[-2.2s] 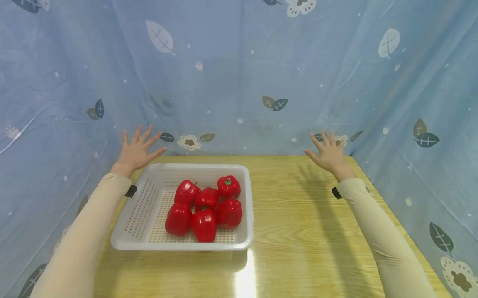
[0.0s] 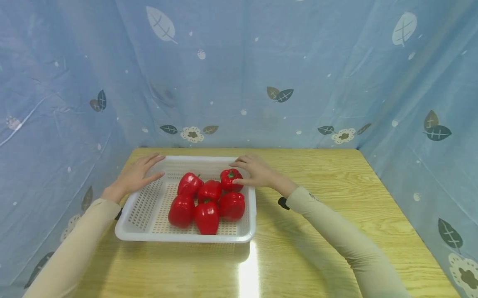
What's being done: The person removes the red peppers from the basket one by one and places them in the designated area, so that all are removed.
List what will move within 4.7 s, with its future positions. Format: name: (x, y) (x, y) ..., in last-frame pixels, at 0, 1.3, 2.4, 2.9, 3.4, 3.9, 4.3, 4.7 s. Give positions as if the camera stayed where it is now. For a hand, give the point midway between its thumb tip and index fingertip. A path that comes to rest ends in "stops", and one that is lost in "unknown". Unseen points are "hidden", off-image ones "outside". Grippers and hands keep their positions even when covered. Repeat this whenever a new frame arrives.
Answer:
red bell pepper: (232, 180) (231, 179) (238, 165) (248, 154) (263, 152) (275, 159) (287, 166) (297, 171)
right hand: (232, 174) (228, 181) (237, 165) (249, 153) (264, 151) (277, 158) (289, 164) (299, 168)

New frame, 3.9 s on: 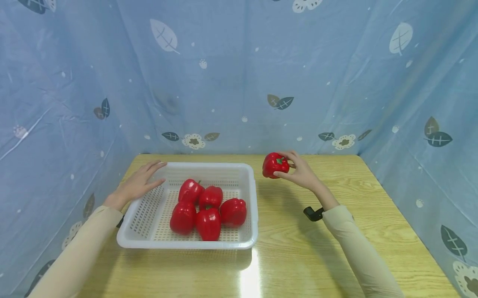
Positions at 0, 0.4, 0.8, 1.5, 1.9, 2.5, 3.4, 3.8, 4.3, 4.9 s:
red bell pepper: (276, 166) (288, 172) (298, 177) (323, 181) (328, 181) stops
right hand: (277, 164) (290, 170) (299, 174) (325, 178) (332, 177) (332, 178) (326, 170) (312, 165) (285, 167) (256, 175)

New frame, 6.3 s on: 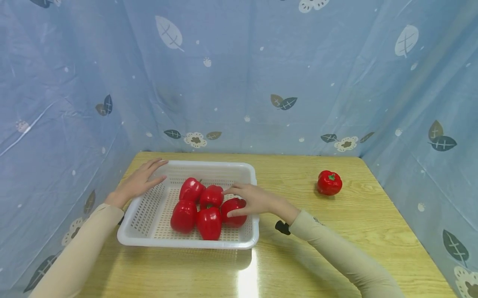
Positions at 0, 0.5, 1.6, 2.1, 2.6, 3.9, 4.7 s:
red bell pepper: (234, 213) (234, 213) (238, 200) (248, 191) (263, 187) (296, 195) (319, 204)
right hand: (226, 206) (227, 212) (235, 197) (247, 188) (263, 183) (299, 191) (323, 200)

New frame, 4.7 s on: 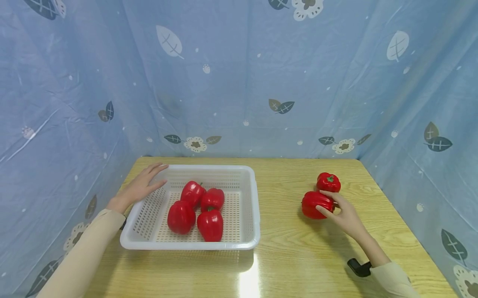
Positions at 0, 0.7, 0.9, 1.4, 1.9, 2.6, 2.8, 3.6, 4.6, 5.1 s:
red bell pepper: (317, 205) (333, 208) (335, 209) (338, 210) stops
right hand: (321, 201) (338, 205) (341, 206) (346, 208) (348, 208) (346, 199) (342, 193) (314, 179) (271, 180) (252, 181)

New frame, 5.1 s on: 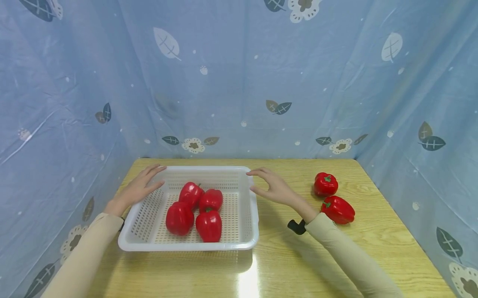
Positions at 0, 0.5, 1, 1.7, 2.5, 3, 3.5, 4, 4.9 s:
red bell pepper: (211, 200) (211, 200) (211, 200) (211, 200) (211, 200) (211, 200) (212, 198) (213, 193) (226, 177)
right hand: (250, 182) (236, 185) (226, 188) (218, 196) (211, 202) (211, 203) (212, 199) (213, 193) (228, 178)

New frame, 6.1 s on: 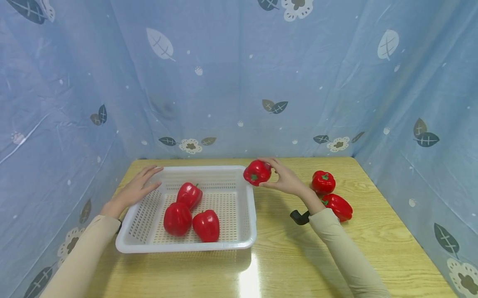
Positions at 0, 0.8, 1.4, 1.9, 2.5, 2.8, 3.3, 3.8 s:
red bell pepper: (257, 173) (276, 180) (289, 184) (293, 185) stops
right hand: (260, 173) (278, 180) (290, 183) (295, 184) (295, 187) (297, 186) (295, 182) (286, 177)

